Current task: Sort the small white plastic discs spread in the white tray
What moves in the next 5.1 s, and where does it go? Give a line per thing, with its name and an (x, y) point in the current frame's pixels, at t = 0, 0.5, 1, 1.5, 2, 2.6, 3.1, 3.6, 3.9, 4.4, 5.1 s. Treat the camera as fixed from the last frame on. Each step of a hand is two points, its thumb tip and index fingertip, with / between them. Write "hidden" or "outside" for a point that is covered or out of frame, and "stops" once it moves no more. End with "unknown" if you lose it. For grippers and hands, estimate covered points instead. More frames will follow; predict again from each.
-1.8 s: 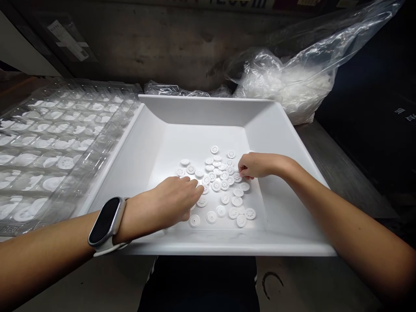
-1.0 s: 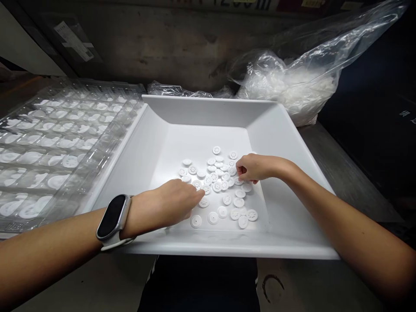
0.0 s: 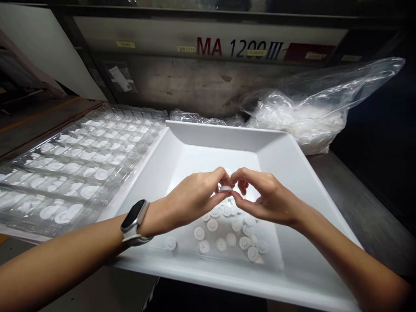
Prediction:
small white plastic disc: (226, 189) (221, 191) (222, 193) (223, 192) (223, 193) (223, 193) (215, 197) (196, 221) (192, 224) hidden hidden
small white plastic disc: (263, 247) (263, 247) (263, 247) (263, 247) (263, 247) (263, 247) (263, 247) (263, 247) (263, 247) (263, 247) (268, 253)
left hand: (229, 193)/(226, 187) (224, 195)/(223, 191) (224, 197)/(223, 192) (226, 196)/(225, 190) (226, 197)/(222, 192) (226, 198)/(222, 194) (219, 202)/(215, 199) (198, 222)/(195, 218) (197, 217)/(192, 217) (181, 244)/(179, 240) (180, 235)/(175, 234)
right hand: (237, 196)/(234, 191) (231, 198)/(223, 199) (231, 198)/(228, 199) (236, 189)/(237, 193) (235, 196)/(233, 202) (235, 190)/(237, 194) (240, 173)/(253, 187) (252, 163)/(253, 169) (258, 180)/(263, 181) (252, 240)/(255, 235) (250, 243)/(260, 242)

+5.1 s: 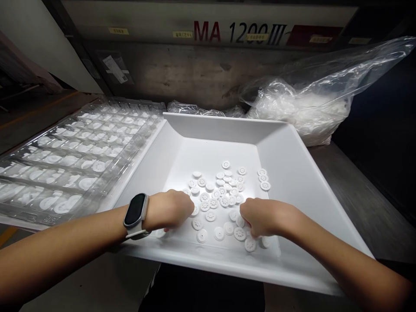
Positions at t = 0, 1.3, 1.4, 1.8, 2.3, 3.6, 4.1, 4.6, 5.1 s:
left hand: (179, 225)/(173, 223) (190, 207)/(183, 205) (193, 206)/(186, 204) (194, 207)/(189, 202) (194, 207)/(193, 200) (196, 204)/(194, 199) (196, 205)/(185, 206) stops
right hand: (248, 232)/(258, 231) (242, 212)/(246, 207) (242, 213)/(245, 207) (241, 203)/(242, 197) (228, 229)/(223, 225) (230, 214)/(226, 215) (226, 237)/(219, 241) (232, 214)/(225, 216) (221, 225)/(216, 225)

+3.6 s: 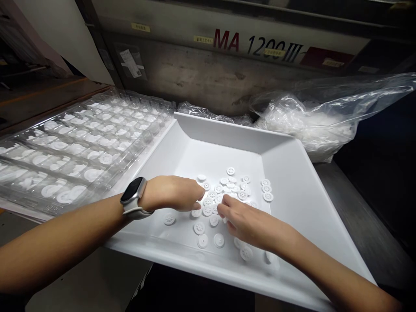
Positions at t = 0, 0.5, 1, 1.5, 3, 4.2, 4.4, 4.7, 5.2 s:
left hand: (202, 208)/(199, 202) (201, 209)/(190, 209) (200, 209)/(189, 209) (201, 209)/(189, 209) (203, 201)/(197, 202) (206, 197)/(196, 199) (209, 199)/(202, 199) (209, 201)/(205, 201) (209, 202)/(210, 200)
right hand: (234, 222)/(230, 222) (228, 245)/(221, 249) (236, 222)/(230, 223) (224, 232)/(219, 231) (223, 196)/(217, 188) (233, 194)/(234, 190) (231, 201)/(232, 198) (231, 201)/(232, 198) (223, 207)/(219, 201)

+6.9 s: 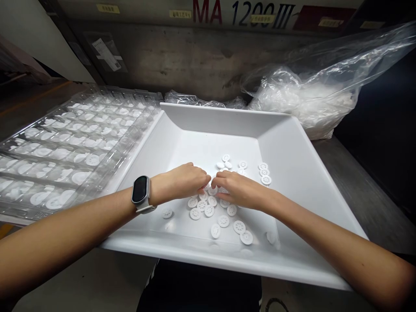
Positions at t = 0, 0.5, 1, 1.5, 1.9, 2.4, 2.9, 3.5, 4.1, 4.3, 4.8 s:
left hand: (204, 192)/(199, 187) (205, 192)/(204, 185) (205, 195)/(206, 186) (205, 194)/(205, 185) (205, 195)/(205, 187) (203, 197)/(199, 192) (203, 196)/(199, 191) (195, 197)/(191, 190) (189, 195)/(184, 190) (189, 195)/(184, 190) (189, 191)/(180, 188)
right hand: (217, 195)/(215, 190) (216, 199)/(213, 190) (213, 203)/(212, 191) (214, 204)/(213, 193) (214, 203)/(215, 197) (214, 205)/(219, 201) (213, 203)/(216, 198) (213, 199)/(211, 169) (218, 186)/(216, 168) (219, 183)/(216, 165) (226, 176)/(227, 172)

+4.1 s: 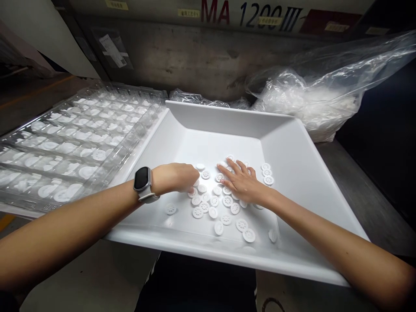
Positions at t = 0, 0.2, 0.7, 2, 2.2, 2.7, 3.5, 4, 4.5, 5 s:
left hand: (193, 192)/(188, 187) (193, 192)/(188, 187) (193, 188)/(184, 185) (202, 191)/(191, 191) (208, 203)/(197, 201) (210, 208)/(201, 206) (204, 207)/(196, 205) (206, 205)/(196, 204) (205, 207)/(193, 205) (205, 206)/(204, 200)
right hand: (221, 184)/(219, 166) (222, 182)/(220, 164) (230, 175)/(230, 171) (232, 198)/(237, 197) (231, 198)/(236, 198) (234, 194)/(241, 193) (228, 200)/(235, 199) (227, 199)/(233, 198) (230, 210)/(238, 207) (227, 204)/(236, 204)

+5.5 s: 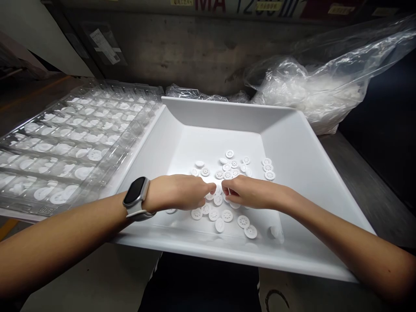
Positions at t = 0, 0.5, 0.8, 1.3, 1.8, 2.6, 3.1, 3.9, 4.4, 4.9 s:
left hand: (206, 202)/(208, 196) (205, 202)/(210, 199) (204, 199)/(204, 200) (203, 200)/(204, 197) (200, 198)/(205, 194) (204, 199)/(210, 195) (206, 199)/(216, 196) (202, 198)/(212, 194) stops
right hand: (225, 200)/(231, 199) (226, 200)/(229, 198) (226, 199)/(230, 198) (226, 198)/(231, 197) (227, 198)/(231, 196) (223, 195)/(222, 192) (224, 198)/(223, 197) (227, 194)/(228, 192) (228, 192)/(229, 189) (229, 193)/(235, 192)

